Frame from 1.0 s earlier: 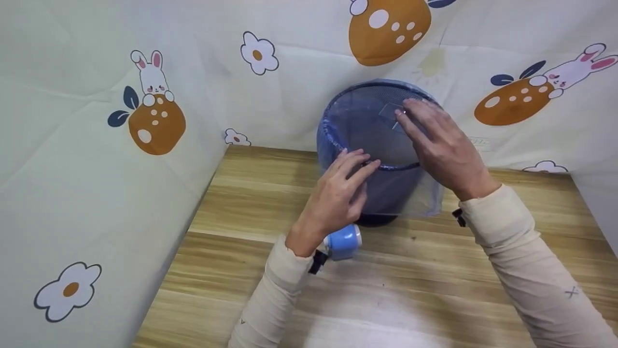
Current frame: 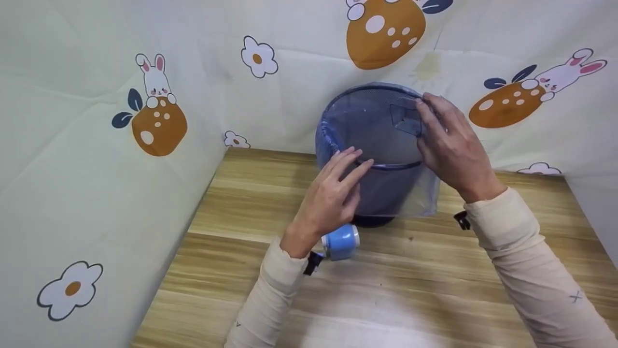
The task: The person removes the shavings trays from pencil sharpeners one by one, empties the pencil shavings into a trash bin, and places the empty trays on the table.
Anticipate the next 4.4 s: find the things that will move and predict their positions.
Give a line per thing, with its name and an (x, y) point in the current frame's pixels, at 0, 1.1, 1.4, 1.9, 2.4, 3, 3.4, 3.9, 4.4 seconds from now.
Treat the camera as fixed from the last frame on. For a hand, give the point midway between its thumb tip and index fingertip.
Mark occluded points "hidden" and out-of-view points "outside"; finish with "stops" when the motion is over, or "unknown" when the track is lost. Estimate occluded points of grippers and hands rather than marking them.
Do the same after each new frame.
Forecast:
clear plastic shavings tray: (407, 118) (453, 131) (464, 141) (467, 167) (459, 187) (447, 203) (434, 215) (419, 230) (410, 240)
left hand: (361, 176) (355, 180) (353, 181) (348, 184) (336, 189) (325, 192) (320, 192) (316, 192) (311, 196)
right hand: (416, 120) (460, 137) (470, 149) (474, 177) (465, 196) (451, 212) (438, 224) (423, 237) (414, 246)

